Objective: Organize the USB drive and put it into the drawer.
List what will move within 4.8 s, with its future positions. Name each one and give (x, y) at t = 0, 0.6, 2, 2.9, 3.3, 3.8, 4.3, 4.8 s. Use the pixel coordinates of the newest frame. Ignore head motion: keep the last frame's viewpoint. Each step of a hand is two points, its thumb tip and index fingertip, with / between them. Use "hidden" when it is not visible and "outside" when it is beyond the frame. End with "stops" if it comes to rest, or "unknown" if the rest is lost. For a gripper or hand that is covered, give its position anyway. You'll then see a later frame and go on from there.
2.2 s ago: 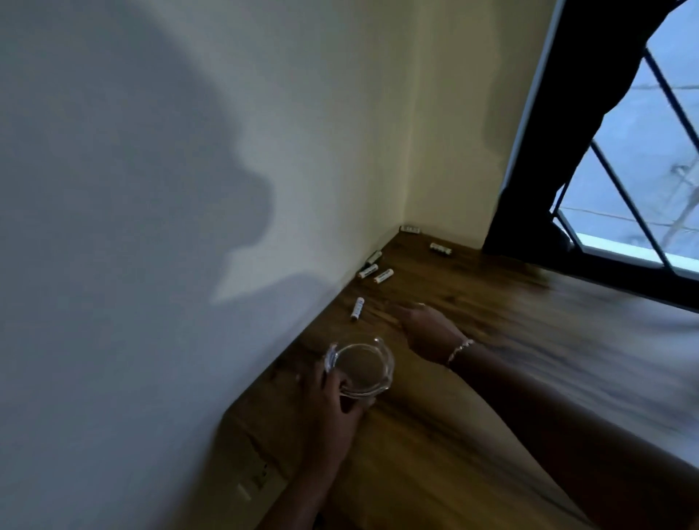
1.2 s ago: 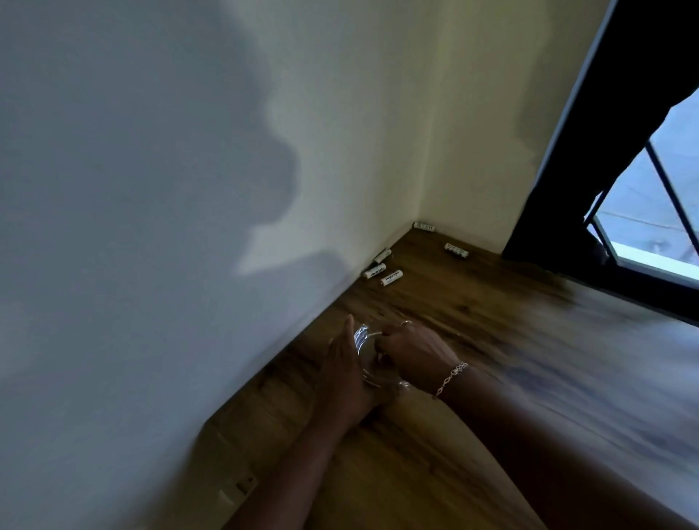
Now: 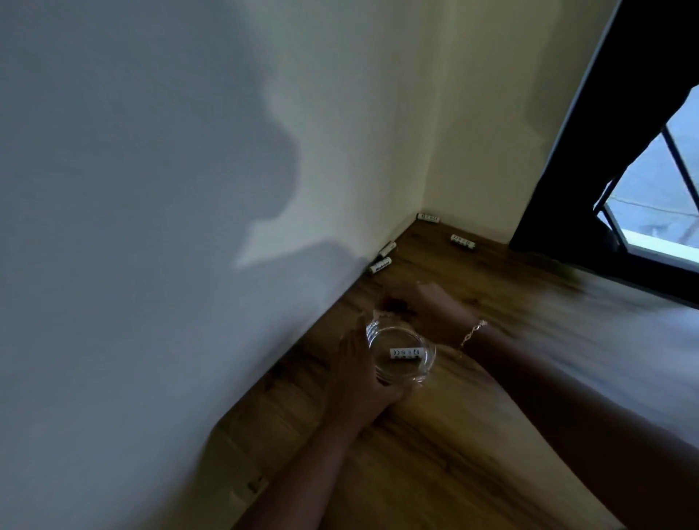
white battery: (380, 264) (380, 264) (383, 277) (385, 353) stops
white battery: (428, 217) (428, 217) (428, 217) (428, 217) (428, 217) (428, 217) (418, 228) (393, 306)
left hand: (427, 388)/(373, 314) (430, 388)/(369, 310) (429, 384)/(370, 311) (428, 384)/(368, 307) (427, 383)/(376, 312) (429, 383)/(376, 304) (382, 329)/(378, 311) (432, 384)/(378, 314)
right hand: (393, 315)/(378, 305) (459, 256)/(454, 237) (381, 279)/(377, 266) (457, 283)/(456, 277) (401, 312)/(389, 305) (424, 253)/(418, 222) (421, 228)/(426, 222) (403, 300)/(394, 293)

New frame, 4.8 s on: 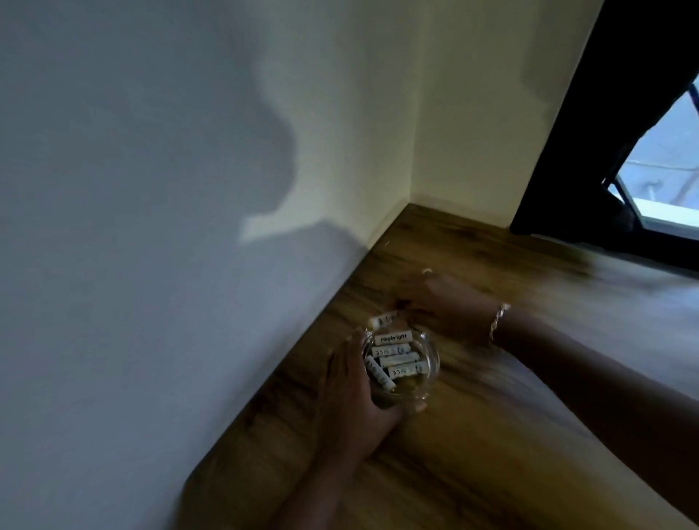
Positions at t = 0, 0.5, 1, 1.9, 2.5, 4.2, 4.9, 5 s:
clear glass dish: (401, 361) (408, 373) (472, 470) outside stops
white battery: (407, 370) (424, 382) (493, 491) hidden hidden hidden hidden hidden
white battery: (380, 374) (393, 380) (456, 483) hidden hidden hidden hidden hidden
white battery: (393, 338) (405, 349) (474, 442) hidden hidden hidden hidden hidden
white battery: (383, 320) (406, 372) hidden hidden hidden hidden hidden hidden
left hand: (435, 412)/(368, 326) (426, 417)/(374, 323) (454, 505)/(437, 394) outside outside outside unknown
right hand: (395, 311)/(384, 302) (412, 421)/(395, 319) outside/(473, 400) outside outside outside unknown

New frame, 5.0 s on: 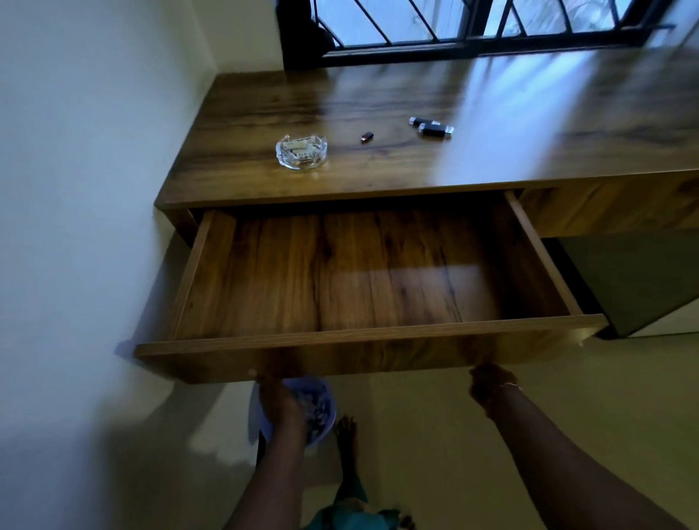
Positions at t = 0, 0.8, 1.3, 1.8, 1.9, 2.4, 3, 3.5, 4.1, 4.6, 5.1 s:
clear glass dish: (300, 151) (300, 151) (300, 151) (300, 151) (300, 151) (297, 148) (295, 147) (245, 220) (235, 306) (240, 275) (240, 275)
wooden drawer: hidden (363, 291) (371, 299) (379, 304) stops

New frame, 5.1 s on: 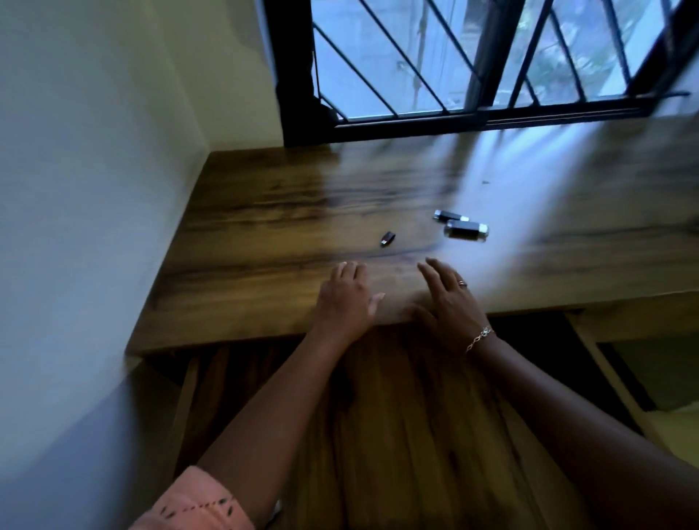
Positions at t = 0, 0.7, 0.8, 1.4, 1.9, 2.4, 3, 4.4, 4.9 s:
tiny black USB adapter: (388, 238) hidden hidden hidden (339, 437) (320, 503) hidden outside outside
wide black and silver USB drive: (466, 229) (457, 239) (456, 240) (447, 249) (381, 409) (339, 478) (326, 514) (358, 506) (359, 503)
slim black and silver USB drive: (450, 216) (440, 215) (441, 216) (446, 242) (375, 403) (351, 458) (356, 472) (375, 486) (388, 497)
left hand: (381, 290)/(363, 261) (407, 250)/(398, 220) (401, 246)/(401, 224) (386, 260)/(390, 260) (343, 425)/(353, 417) (326, 463)/(330, 462) (327, 470)/(333, 463) (347, 463)/(347, 453) (327, 487)/(343, 475)
right hand: (405, 308)/(422, 280) (444, 233)/(436, 208) (444, 235)/(434, 211) (444, 252)/(446, 229) (368, 429)/(367, 406) (341, 467)/(345, 455) (353, 474)/(351, 456) (374, 458)/(369, 453) (389, 466)/(382, 456)

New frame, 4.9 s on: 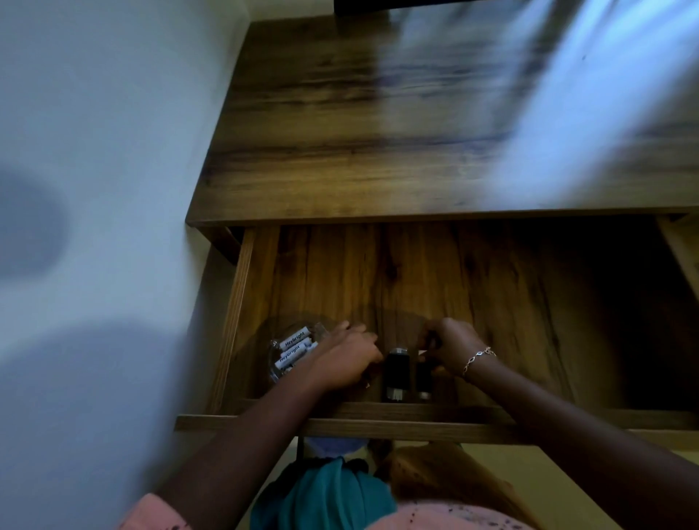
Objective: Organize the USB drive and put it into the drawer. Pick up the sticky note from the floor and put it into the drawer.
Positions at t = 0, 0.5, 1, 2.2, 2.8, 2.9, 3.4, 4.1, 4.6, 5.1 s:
clear glass dish: (295, 352) (275, 352) (280, 360) (280, 360) hidden hidden hidden hidden hidden hidden
wooden drawer: (453, 328) (453, 328) (453, 328) (445, 271) (434, 254) (431, 250) (414, 249) (428, 246) stops
left hand: (369, 358)/(383, 352) (347, 346)/(348, 321) (390, 362)/(371, 314) (413, 282)/(394, 212) (396, 246)/(401, 199) (397, 231)/(403, 198) (395, 224)/(402, 199) (433, 296)/(433, 233) outside/(640, 464) outside
right hand: (427, 350)/(421, 342) (421, 350)/(407, 340) (428, 344)/(422, 322) (401, 265)/(416, 209) (402, 234)/(412, 199) (405, 220)/(410, 199) (406, 220)/(410, 199) (505, 314)/(525, 256) outside outside

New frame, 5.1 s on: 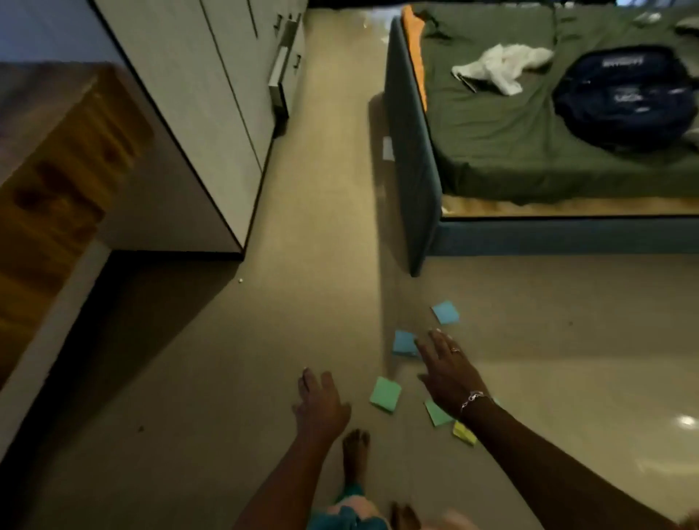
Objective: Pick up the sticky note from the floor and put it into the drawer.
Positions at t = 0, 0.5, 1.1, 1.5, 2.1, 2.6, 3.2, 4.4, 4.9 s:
green sticky note: (386, 393) (386, 393) (386, 393) (388, 401) (394, 392) (395, 347) (203, 335) hidden hidden
green sticky note: (439, 412) (439, 412) (439, 412) (436, 413) (442, 408) (481, 352) (326, 263) hidden hidden
left hand: (347, 398)/(324, 369) (386, 405)/(375, 400) (380, 392)/(387, 380) (371, 406)/(381, 390) (387, 384)/(387, 377) (383, 339)/(386, 340) (172, 361)/(171, 348) unknown
right hand: (426, 417)/(422, 364) (469, 404)/(470, 380) (453, 408)/(451, 398) (454, 429)/(445, 408) (453, 406)/(447, 400) (496, 354)/(487, 338) (350, 261)/(342, 253) unknown

